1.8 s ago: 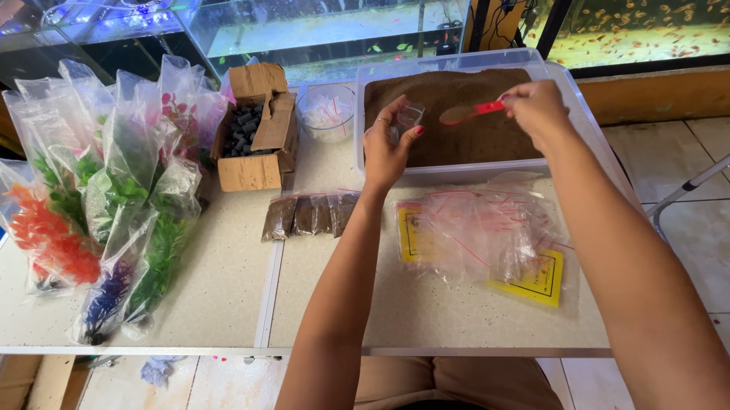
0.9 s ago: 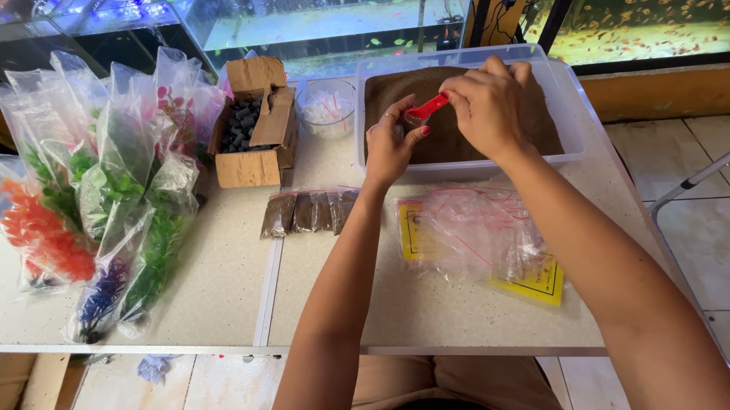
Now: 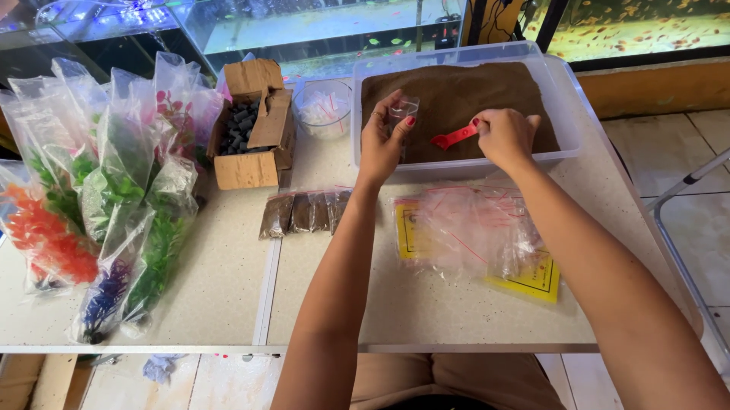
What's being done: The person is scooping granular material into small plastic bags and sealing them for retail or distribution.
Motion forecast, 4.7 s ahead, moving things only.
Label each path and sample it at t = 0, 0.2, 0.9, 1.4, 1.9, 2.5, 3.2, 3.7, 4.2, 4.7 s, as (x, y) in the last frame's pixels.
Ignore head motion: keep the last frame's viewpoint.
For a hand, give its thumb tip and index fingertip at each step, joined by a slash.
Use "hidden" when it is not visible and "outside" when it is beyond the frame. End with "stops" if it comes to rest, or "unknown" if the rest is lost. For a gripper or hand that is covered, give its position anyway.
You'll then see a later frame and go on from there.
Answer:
small clear zip bag: (403, 117) (402, 117) (419, 117) (449, 123) (447, 153) (447, 188) (449, 195) (450, 200) (452, 196) (456, 191)
left hand: (415, 116)/(401, 90) (414, 119)/(400, 92) (445, 116)/(414, 94) (435, 111)/(421, 94) (443, 138)/(439, 136) (441, 173)/(436, 173) (451, 180)/(448, 179) (454, 186)/(449, 186) (443, 179)/(440, 175) (440, 171)/(446, 169)
right hand: (480, 124)/(475, 122) (486, 128)/(481, 130) (470, 138)/(450, 104) (431, 140)/(431, 127) (456, 143)/(456, 129) (463, 174)/(466, 170) (457, 182)/(458, 177) (453, 185)/(459, 185) (463, 177)/(471, 179) (467, 174)/(470, 175)

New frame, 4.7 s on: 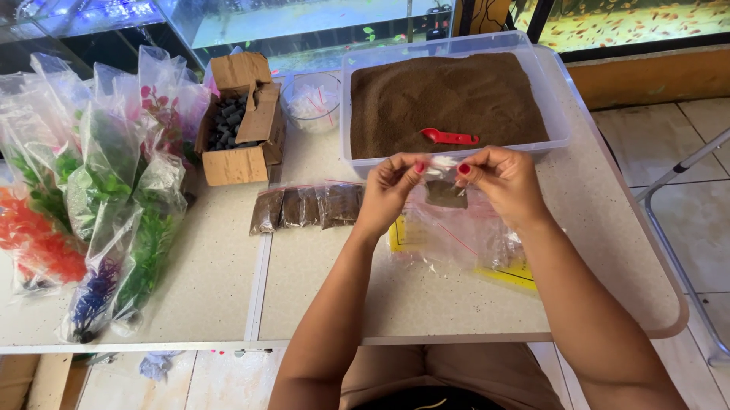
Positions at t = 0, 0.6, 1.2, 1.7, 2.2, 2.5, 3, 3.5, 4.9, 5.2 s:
small clear zip bag: (445, 183) (446, 181) (339, 209) (276, 243) (268, 233) (270, 235) stops
small clear zip bag: hidden hidden hidden hidden hidden hidden hidden (447, 209) (434, 147) (444, 168)
left hand: (429, 163)/(435, 161) (454, 196)/(449, 180) (352, 211)/(340, 214) (277, 240)/(253, 233) (300, 247)/(271, 217) (323, 226)/(296, 196) (437, 199)/(432, 185) (430, 204)/(429, 200) (424, 173)/(418, 169) (449, 191)/(438, 186)
right hand: (456, 166)/(459, 167) (465, 155)/(464, 163) (482, 144)/(478, 139) (476, 155)/(472, 149) (475, 176)/(467, 175) (453, 219)/(449, 189) (457, 216)/(458, 190) (465, 202)/(463, 203) (500, 137)/(487, 151) (433, 192)/(441, 183)

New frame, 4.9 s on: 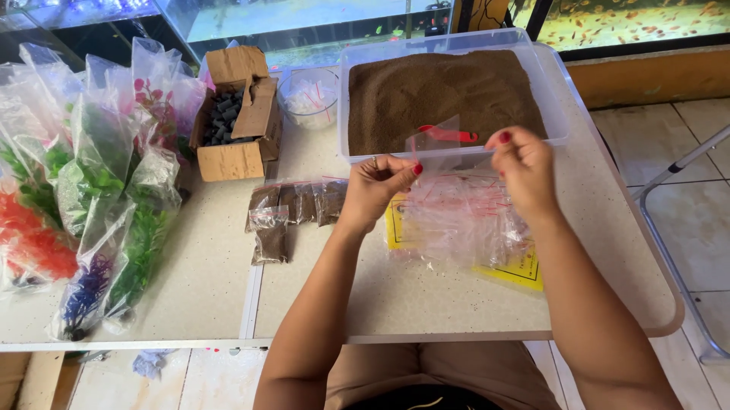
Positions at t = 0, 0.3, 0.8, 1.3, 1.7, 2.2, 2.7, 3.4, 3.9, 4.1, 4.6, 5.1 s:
small clear zip bag: (433, 143) (444, 165) (428, 169) (430, 159) (432, 151) (417, 152) (428, 163) (426, 184) (416, 179) (414, 179) (379, 153) (375, 153)
left hand: (423, 171)/(417, 167) (448, 189)/(437, 183) (436, 191)/(433, 187) (413, 180)/(411, 181) (422, 185)/(422, 170) (440, 185)/(439, 180) (423, 178)/(398, 123) (446, 210)/(439, 157) (441, 209)/(427, 158) (441, 202)/(429, 158) (405, 165)/(380, 132) (403, 167)/(378, 132)
right hand: (500, 135)/(486, 149) (432, 189)/(440, 180) (443, 185)/(445, 190) (452, 183)/(457, 191) (459, 162)/(456, 176) (441, 197)/(428, 151) (452, 178)/(439, 155) (431, 200)/(427, 180) (438, 192)/(436, 186) (442, 188)/(437, 182) (483, 129)/(479, 133) (469, 140)/(469, 139)

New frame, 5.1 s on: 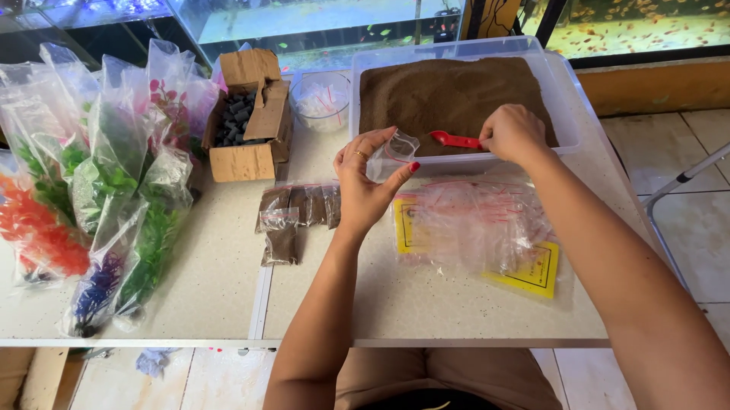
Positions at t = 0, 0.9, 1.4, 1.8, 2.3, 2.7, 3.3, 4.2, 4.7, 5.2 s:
red plastic measuring spoon: (459, 141) (469, 115) (483, 109) (467, 129) (470, 124) (488, 95) (447, 99) (454, 126) (460, 127) (484, 82)
small clear zip bag: (392, 154) (391, 153) (419, 117) (422, 106) (420, 108) (423, 112) (423, 112) (413, 102) (413, 102) (420, 107)
left hand: (419, 168)/(395, 134) (419, 165)/(393, 131) (436, 130)/(419, 93) (440, 116)/(426, 83) (440, 122)/(425, 88) (437, 124)/(429, 95) (440, 123)/(430, 93) (433, 107)/(412, 80) (433, 108)/(414, 80) (437, 116)/(422, 88)
right hand: (481, 144)/(481, 143) (490, 111)/(486, 109) (504, 105)/(497, 103) (483, 122)/(474, 119) (490, 115)/(483, 111) (520, 86)/(506, 90) (473, 83)/(461, 82) (466, 118)/(460, 117) (476, 118)/(471, 116) (519, 75)/(505, 74)

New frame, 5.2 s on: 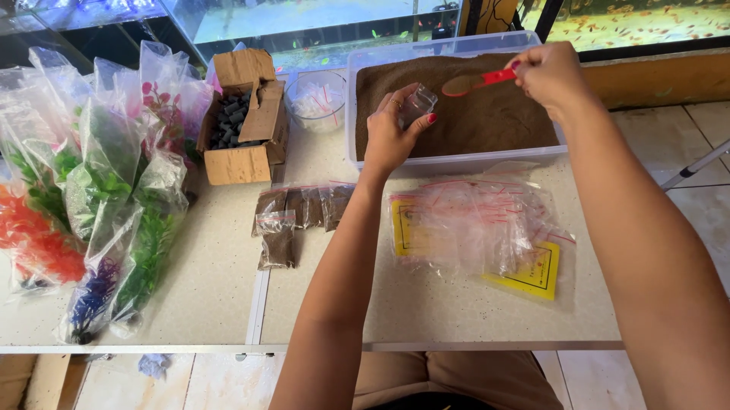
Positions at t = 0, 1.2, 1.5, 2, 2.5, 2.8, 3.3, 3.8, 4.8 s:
red plastic measuring spoon: (481, 80) (453, 113) (440, 133) (454, 130) (479, 93) (468, 72) (434, 87) (462, 76) (466, 121)
left hand: (434, 116)/(419, 87) (425, 105)/(403, 78) (424, 104)/(402, 76) (425, 104)/(404, 77) (429, 111)/(412, 83) (432, 113)/(418, 84) (428, 110)/(416, 83) stops
right hand: (519, 71)/(504, 71) (476, 102)/(472, 103) (455, 123)/(449, 123) (471, 120)/(465, 119) (515, 85)/(504, 88) (504, 58)/(492, 58) (455, 70)/(449, 71) (505, 68)/(492, 66) (488, 113)/(481, 110)

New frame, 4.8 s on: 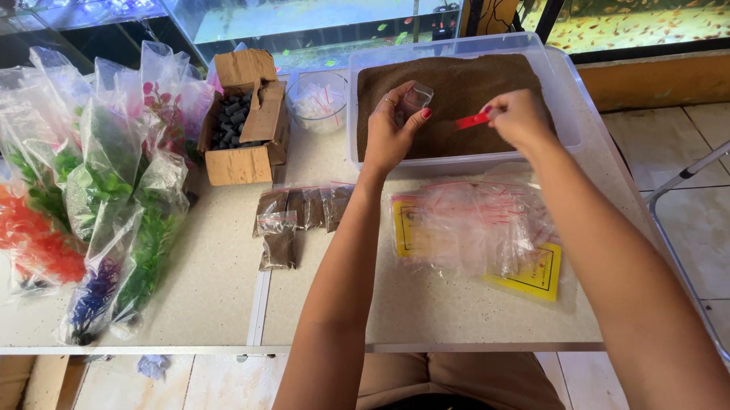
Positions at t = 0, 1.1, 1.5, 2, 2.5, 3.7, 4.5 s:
red plastic measuring spoon: (467, 123) (437, 83) (468, 122) (463, 137) (459, 143) stops
small clear zip bag: (413, 104) (414, 105) (415, 102) (415, 101) (439, 92) (438, 204) (444, 208)
left hand: (430, 112)/(412, 84) (430, 112)/(417, 85) (432, 108)/(414, 83) (434, 109)/(414, 82) (464, 96)/(435, 69) (431, 190)/(429, 189) (428, 193)/(430, 192)
right hand: (489, 115)/(482, 112) (463, 62)/(456, 69) (494, 111)/(488, 103) (486, 137)/(480, 132) (476, 122)/(468, 109) (457, 192)/(458, 179) (459, 193)/(459, 195)

